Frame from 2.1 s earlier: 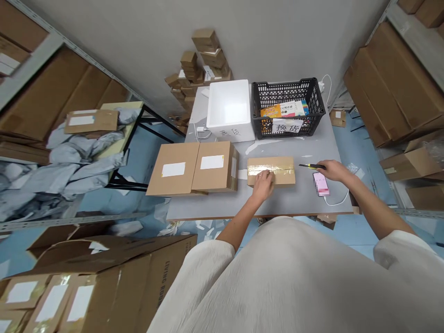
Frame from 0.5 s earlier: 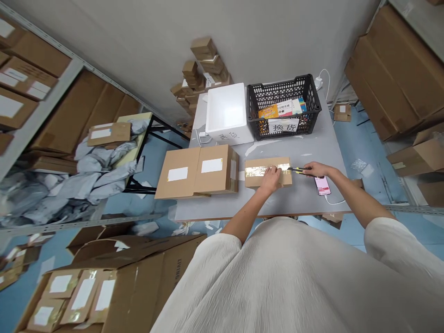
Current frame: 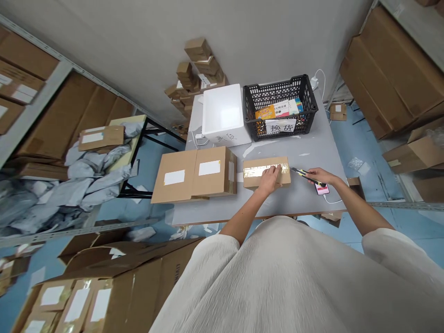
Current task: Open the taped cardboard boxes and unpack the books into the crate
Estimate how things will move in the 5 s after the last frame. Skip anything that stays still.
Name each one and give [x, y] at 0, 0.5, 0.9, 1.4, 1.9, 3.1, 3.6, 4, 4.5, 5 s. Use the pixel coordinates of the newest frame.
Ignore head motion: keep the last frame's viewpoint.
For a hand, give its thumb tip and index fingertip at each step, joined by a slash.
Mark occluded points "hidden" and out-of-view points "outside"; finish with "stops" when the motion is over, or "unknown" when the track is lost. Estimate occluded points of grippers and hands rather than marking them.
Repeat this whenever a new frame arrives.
black and yellow utility knife: [304, 174] [304, 173] [301, 174] [300, 174] [300, 173] [272, 161] [281, 170] [287, 164] [290, 159] [295, 178]
left hand: [280, 186]/[280, 168] [274, 171]/[278, 160] [275, 171]/[278, 159] [277, 169]/[278, 157] [277, 170]/[278, 160] [266, 186]/[267, 176] [261, 175]/[264, 170] [279, 176]/[272, 164] [268, 185]/[279, 167] [276, 186]/[279, 173]
right hand: [303, 177]/[307, 180] [304, 175]/[300, 172] [303, 177]/[298, 171] [302, 178]/[298, 171] [301, 177]/[298, 170] [274, 164]/[272, 161] [280, 175]/[282, 172] [284, 169]/[287, 168] [286, 161]/[289, 162] [289, 173]/[292, 175]

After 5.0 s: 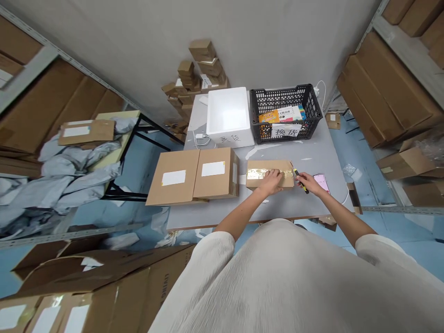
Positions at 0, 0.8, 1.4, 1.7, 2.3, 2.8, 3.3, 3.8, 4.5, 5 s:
small taped cardboard box: [270, 174] [270, 174] [270, 174] [270, 174] [270, 174] [270, 174] [270, 174] [271, 175] [281, 184] [279, 172]
black and yellow utility knife: [300, 181] [301, 170] [303, 180] [309, 175] [302, 177] [301, 175] [305, 172] [290, 174] [310, 164] [303, 177]
left hand: [281, 189]/[284, 176] [282, 189]/[285, 175] [282, 188]/[285, 174] [282, 179]/[285, 166] [279, 173]/[282, 161] [280, 172]/[280, 162] [279, 175]/[278, 164] [263, 189]/[254, 172] [270, 178]/[260, 167] [268, 184]/[259, 170]
right hand: [295, 176]/[297, 178] [303, 172]/[302, 171] [303, 181]/[307, 182] [308, 176]/[310, 179] [304, 181]/[301, 176] [304, 178]/[302, 173] [305, 175]/[305, 171] [291, 179]/[291, 175] [306, 166]/[309, 164] [300, 177]/[303, 177]

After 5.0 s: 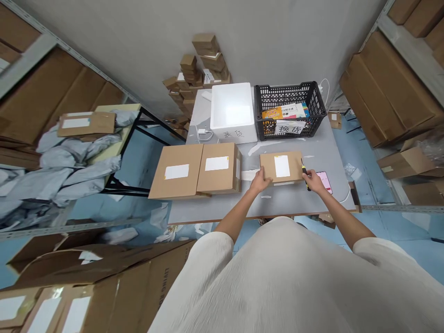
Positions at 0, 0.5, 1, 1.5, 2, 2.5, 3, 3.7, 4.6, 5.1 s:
black and yellow utility knife: [305, 174] [310, 170] [312, 162] [299, 163] [282, 159] [276, 157] [277, 157] [288, 157] [321, 158] [322, 161]
left hand: [271, 180]/[262, 166] [272, 182]/[267, 171] [268, 175]/[263, 162] [273, 176]/[277, 169] [278, 179]/[278, 168] [278, 179]/[277, 168] [277, 178]/[278, 169] [274, 174]/[276, 165] [273, 173]/[274, 165] [289, 174]/[289, 162]
right hand: [302, 174]/[305, 174] [308, 169]/[311, 171] [309, 162]/[313, 162] [297, 165]/[298, 164] [284, 159]/[282, 160] [278, 159]/[279, 160] [278, 159]/[280, 160] [289, 159]/[290, 160] [321, 159]/[322, 160] [325, 162]/[324, 167]

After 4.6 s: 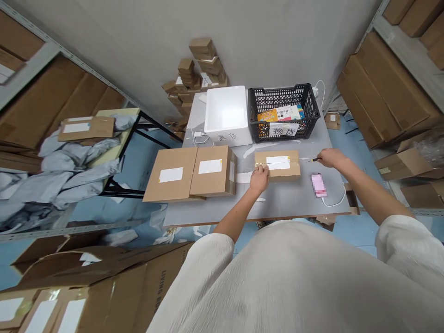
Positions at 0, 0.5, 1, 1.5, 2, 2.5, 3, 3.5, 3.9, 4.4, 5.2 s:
black and yellow utility knife: [316, 160] [316, 164] [313, 162] [304, 160] [310, 167] [312, 162] [306, 167] [307, 166] [310, 160] [285, 154] [289, 172]
left hand: [267, 176]/[268, 167] [283, 177]/[283, 165] [281, 178]/[284, 165] [281, 179]/[284, 165] [281, 179]/[284, 164] [282, 163]/[283, 156] [281, 163]/[286, 154] [283, 162]/[284, 152] [284, 164]/[285, 153] [269, 178]/[270, 169] [275, 171]/[274, 162]
right hand: [315, 161]/[317, 162] [319, 164]/[318, 169] [314, 164]/[313, 164] [307, 159]/[304, 160] [308, 168]/[310, 171] [312, 164]/[312, 165] [308, 170]/[304, 165] [309, 169]/[305, 163] [312, 163]/[311, 158] [287, 158]/[285, 154] [289, 176]/[289, 172]

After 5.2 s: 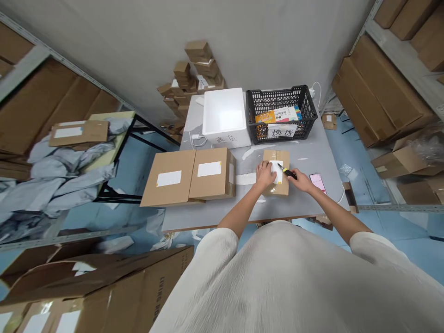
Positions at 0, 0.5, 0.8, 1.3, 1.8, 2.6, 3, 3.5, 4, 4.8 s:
black and yellow utility knife: [289, 173] [298, 161] [294, 169] [302, 172] [299, 169] [306, 172] [300, 174] [297, 177] [308, 169] [302, 177]
left hand: [275, 172]/[274, 163] [280, 188]/[288, 168] [273, 183]/[282, 169] [277, 186]/[280, 173] [276, 187]/[280, 173] [279, 179]/[281, 163] [275, 171]/[280, 158] [278, 171]/[280, 159] [278, 171]/[279, 161] [266, 181]/[262, 170]
right hand: [289, 176]/[289, 173] [296, 165]/[298, 164] [292, 171]/[294, 171] [302, 173]/[304, 174] [300, 168]/[298, 170] [307, 172]/[308, 175] [301, 178]/[297, 174] [299, 180]/[296, 173] [309, 173]/[308, 166] [299, 181]/[303, 178]

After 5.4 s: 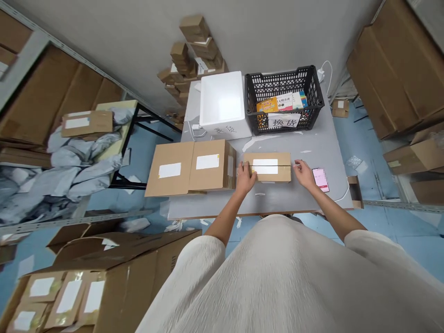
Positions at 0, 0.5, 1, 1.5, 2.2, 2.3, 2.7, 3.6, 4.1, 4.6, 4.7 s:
small taped cardboard box: [267, 167] [264, 170] [265, 166] [264, 167] [266, 171] [266, 171] [263, 171] [267, 172] [265, 174] [261, 173] [261, 174]
left hand: [254, 172]/[248, 162] [254, 175]/[245, 163] [252, 175]/[250, 169] [245, 177]/[248, 181] [254, 195]/[264, 179] [252, 194]/[258, 177] [250, 189]/[246, 171] [254, 187]/[247, 167] [256, 189]/[244, 169] stops
right hand: [294, 166]/[292, 162] [287, 169]/[286, 160] [284, 152]/[281, 146] [280, 158]/[279, 149] [275, 166]/[279, 149] [275, 165]/[279, 149] [277, 165]/[280, 149] [302, 162]/[304, 153] [270, 172]/[266, 171] [266, 183]/[255, 182] [266, 182]/[255, 184]

